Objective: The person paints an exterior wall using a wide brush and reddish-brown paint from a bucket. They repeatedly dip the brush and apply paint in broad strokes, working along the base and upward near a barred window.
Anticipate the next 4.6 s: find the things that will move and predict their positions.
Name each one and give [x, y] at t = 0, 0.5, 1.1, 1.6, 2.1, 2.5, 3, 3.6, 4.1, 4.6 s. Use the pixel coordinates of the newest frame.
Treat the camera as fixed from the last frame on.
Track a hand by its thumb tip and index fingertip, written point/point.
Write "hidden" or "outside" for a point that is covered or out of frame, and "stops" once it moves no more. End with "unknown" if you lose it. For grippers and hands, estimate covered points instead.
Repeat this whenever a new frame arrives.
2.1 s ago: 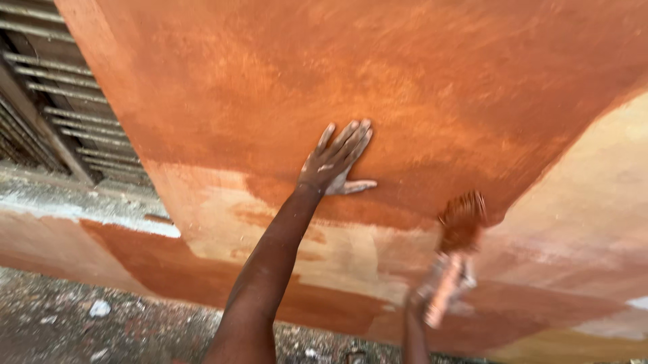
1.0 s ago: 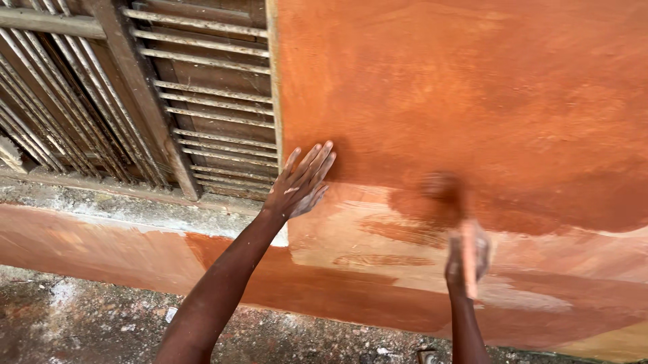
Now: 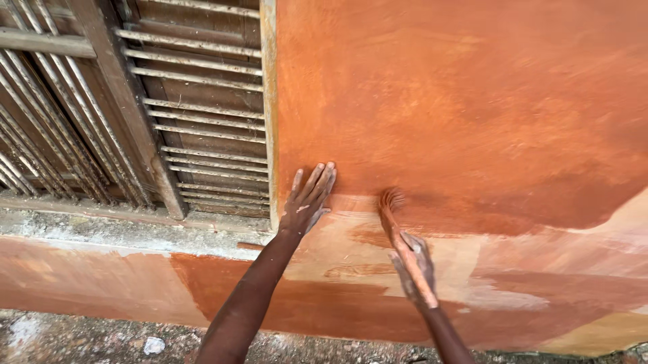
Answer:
wide paint brush: [400, 241] [465, 220] [444, 228] [421, 206] [307, 119] [305, 170] [308, 189] [323, 64] [312, 157] [310, 199]
left hand: [327, 210]/[334, 169] [372, 208]/[366, 169] [455, 285]/[440, 227] [407, 230]/[427, 204] [303, 167]/[321, 146] [305, 176]/[321, 168] [310, 204]/[314, 195] [298, 121]/[322, 99] [300, 175]/[325, 150] [308, 215]/[323, 201]
right hand: [411, 233]/[416, 230] [451, 224]/[453, 232] [438, 230]/[449, 220] [418, 245]/[431, 216] [393, 200]/[401, 193] [366, 160]/[368, 99] [373, 165]/[374, 95] stops

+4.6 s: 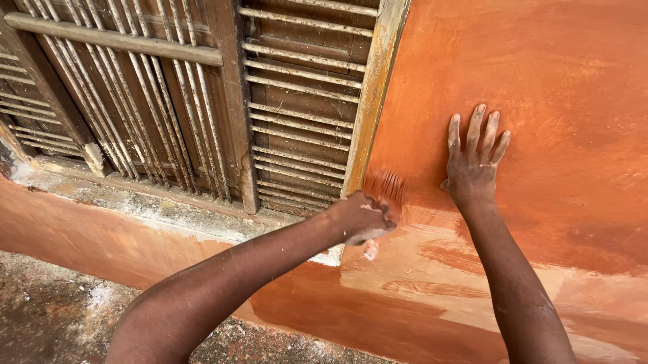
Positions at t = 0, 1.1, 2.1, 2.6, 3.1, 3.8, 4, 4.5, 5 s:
wide paint brush: [380, 210] [424, 83] [398, 177] [417, 113] [414, 224] [434, 205] [446, 191] [445, 182] [467, 131]
left hand: [376, 226]/[392, 214] [396, 131]/[425, 107] [377, 196]/[389, 182] [395, 136]/[423, 118] [399, 248]/[418, 230] [420, 229]/[442, 219] [425, 208]/[458, 199] [443, 216]/[455, 201] [445, 159]/[479, 142]
right hand: [443, 181]/[458, 115] [443, 181]/[455, 118] [443, 181]/[449, 120] [496, 179]/[486, 114] [519, 153]/[483, 112] [520, 151]/[486, 112] [526, 136]/[517, 120] [548, 151]/[547, 146] [539, 160]/[539, 152]

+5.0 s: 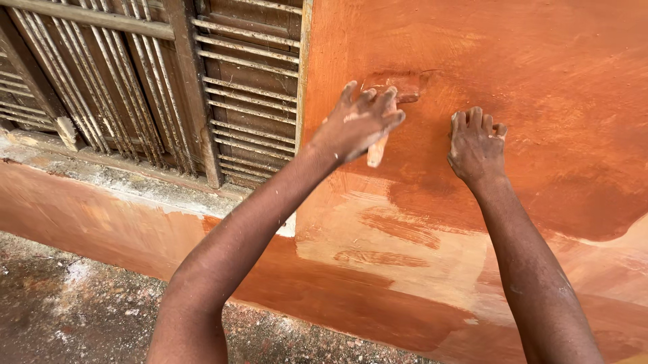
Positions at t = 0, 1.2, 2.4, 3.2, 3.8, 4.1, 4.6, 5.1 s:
wide paint brush: [391, 106] [386, 148] [476, 157] [382, 210] [361, 208] [516, 141] [475, 143] [410, 180]
left hand: [374, 133]/[401, 116] [395, 173]/[408, 155] [339, 162]/[348, 116] [339, 151]/[361, 109] [329, 146]/[357, 104] [334, 150]/[360, 113] [340, 145]/[364, 113] [329, 146]/[364, 115]
right hand: [463, 137]/[463, 130] [437, 167]/[457, 100] [456, 183]/[466, 167] [393, 227]/[381, 205] [403, 205]/[396, 185] [489, 169]/[502, 158] [460, 182]/[463, 159] [422, 195]/[421, 175]

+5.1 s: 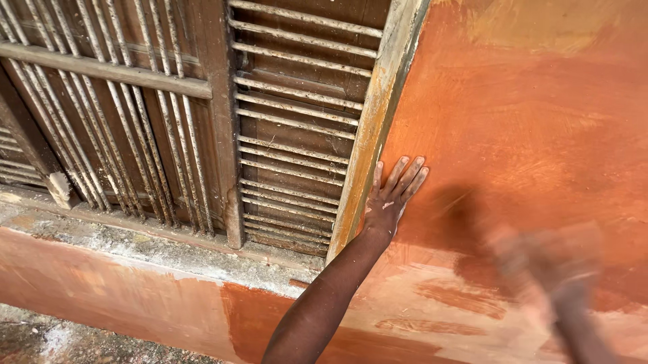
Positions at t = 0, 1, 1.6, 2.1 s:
wide paint brush: [494, 245] [436, 268] [446, 265] [447, 262]
left hand: [381, 198]/[426, 169] [385, 213]/[427, 168] [387, 208]/[428, 167] [386, 220]/[425, 169]
right hand: [510, 262]/[509, 240] [462, 287]/[466, 264] [479, 272]/[482, 257] [480, 281]/[467, 259]

